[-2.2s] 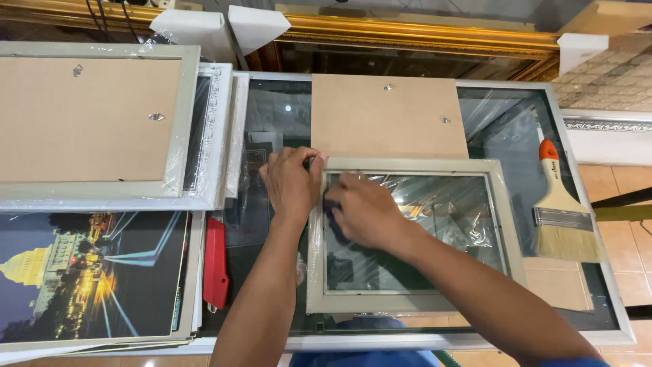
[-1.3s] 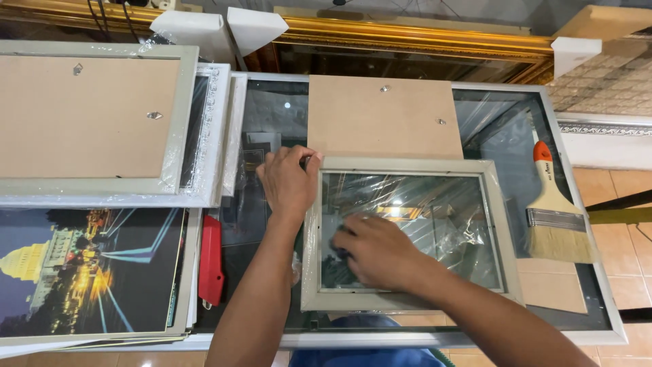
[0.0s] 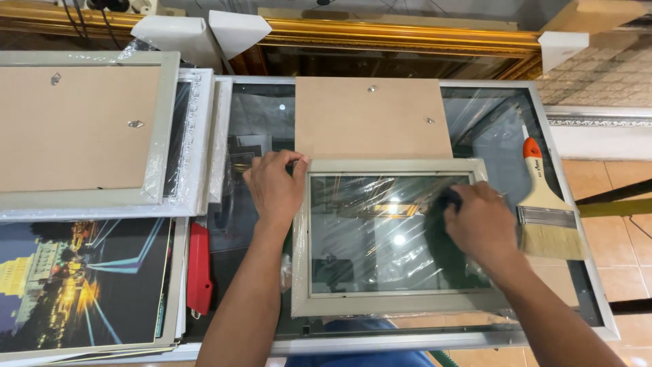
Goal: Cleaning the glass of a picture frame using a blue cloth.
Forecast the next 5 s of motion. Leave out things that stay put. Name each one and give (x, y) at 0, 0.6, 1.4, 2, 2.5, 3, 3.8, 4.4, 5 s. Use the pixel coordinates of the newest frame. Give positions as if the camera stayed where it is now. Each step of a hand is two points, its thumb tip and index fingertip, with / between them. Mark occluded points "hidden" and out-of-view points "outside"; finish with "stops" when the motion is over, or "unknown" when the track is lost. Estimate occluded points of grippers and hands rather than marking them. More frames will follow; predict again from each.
dark blue cloth: (452, 201) (319, 196) (367, 190) (469, 287) (312, 246) (441, 256) (443, 214) (438, 205) (348, 201)
right hand: (451, 208)/(456, 193) (322, 203)/(320, 188) (373, 194)/(370, 183) (472, 291)/(464, 282) (320, 263)/(310, 253) (437, 265)/(432, 248) (436, 222)/(446, 209) (436, 206)/(443, 196) (347, 211)/(355, 195)

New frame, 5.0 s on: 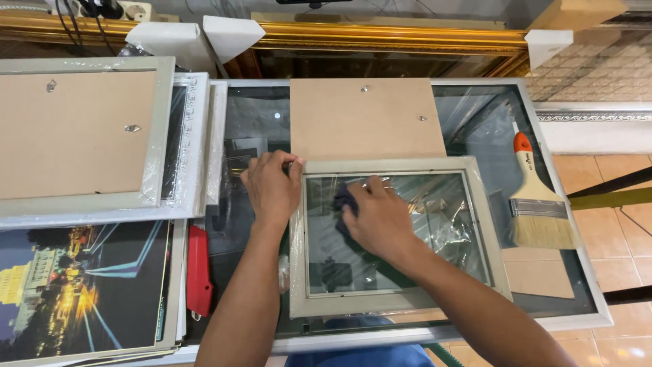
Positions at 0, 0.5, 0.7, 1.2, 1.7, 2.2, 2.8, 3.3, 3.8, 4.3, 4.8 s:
dark blue cloth: (347, 200) (351, 199) (311, 187) (323, 220) (441, 185) (465, 285) (410, 228) (328, 221) (431, 197) (358, 186) (318, 187)
right hand: (347, 210)/(354, 193) (349, 203)/(350, 189) (311, 192)/(313, 177) (324, 225)/(323, 209) (443, 189)/(443, 177) (468, 287)/(458, 273) (410, 235)/(415, 219) (325, 237)/(334, 204) (422, 210)/(442, 186) (362, 198)/(361, 180) (321, 198)/(322, 180)

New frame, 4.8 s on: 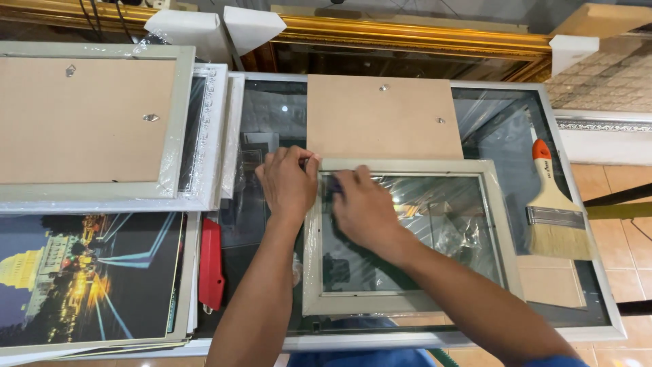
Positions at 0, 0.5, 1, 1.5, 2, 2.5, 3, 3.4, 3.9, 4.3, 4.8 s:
dark blue cloth: (335, 187) (477, 192) (335, 184) (392, 193) (486, 224) (353, 227) (388, 219) (465, 235) (342, 225) (469, 224) (413, 214)
right hand: (338, 198)/(340, 180) (473, 199)/(490, 192) (334, 196)/(343, 182) (393, 202)/(403, 190) (481, 232)/(500, 223) (353, 243)/(357, 220) (384, 232)/(393, 214) (464, 249)/(473, 226) (341, 240)/(346, 217) (464, 234)/(481, 220) (413, 227)/(420, 206)

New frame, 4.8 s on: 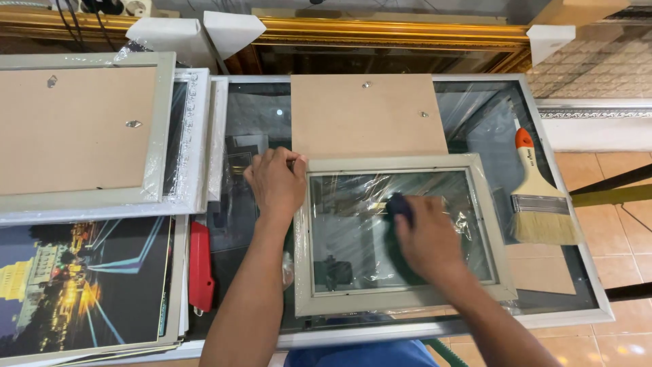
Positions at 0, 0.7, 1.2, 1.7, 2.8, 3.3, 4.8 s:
dark blue cloth: (400, 208) (401, 186) (313, 184) (399, 276) (380, 219) (466, 187) (349, 193)
right hand: (400, 221)/(407, 200) (404, 193)/(411, 181) (318, 198)/(321, 181) (407, 287)/(393, 275) (377, 227)/(382, 209) (461, 195)/(478, 187) (351, 202)/(357, 187)

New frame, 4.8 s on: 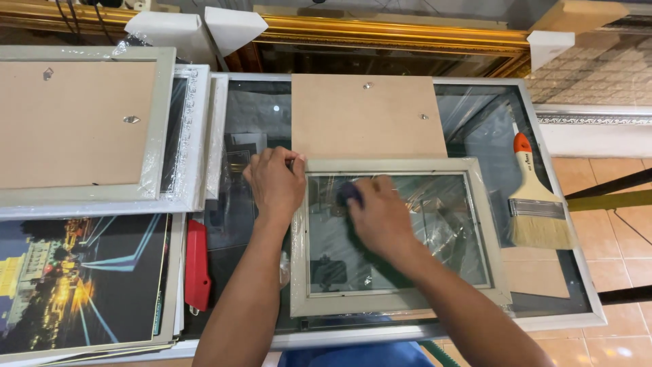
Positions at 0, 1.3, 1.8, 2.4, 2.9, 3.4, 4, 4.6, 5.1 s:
dark blue cloth: (349, 194) (320, 203) (436, 208) (473, 226) (342, 233) (477, 231) (444, 199) (415, 221) (356, 189)
left hand: (302, 160)/(295, 162) (303, 156)/(295, 159) (303, 156)/(296, 158) (305, 155)/(298, 159) (302, 155)/(295, 159) (302, 157)/(294, 161) (301, 157)/(288, 149) (406, 207)/(412, 166) (377, 179)/(363, 161)
right hand: (351, 203)/(357, 188) (318, 213)/(327, 202) (435, 218)/(448, 205) (467, 236)/(485, 224) (342, 247)/(348, 230) (478, 230)/(484, 219) (441, 195)/(446, 176) (423, 202)/(422, 166) (456, 181)/(466, 148)

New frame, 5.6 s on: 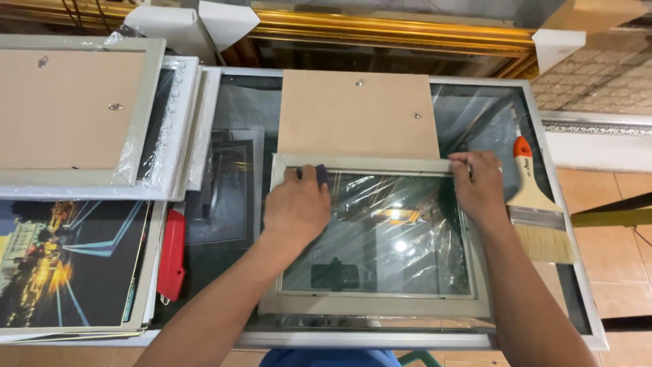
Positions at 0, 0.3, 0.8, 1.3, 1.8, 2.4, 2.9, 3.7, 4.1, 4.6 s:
dark blue cloth: (319, 176) (390, 181) (375, 197) (368, 184) (425, 196) (399, 197) (376, 198) (430, 250) (317, 210) (441, 213)
left hand: (322, 190)/(305, 178) (394, 197)/(386, 188) (373, 207)/(366, 194) (376, 199)/(363, 194) (436, 209)/(423, 196) (401, 205)/(391, 196) (373, 211)/(365, 206) (440, 219)/(425, 212) (319, 223)/(301, 218) (449, 230)/(440, 213)

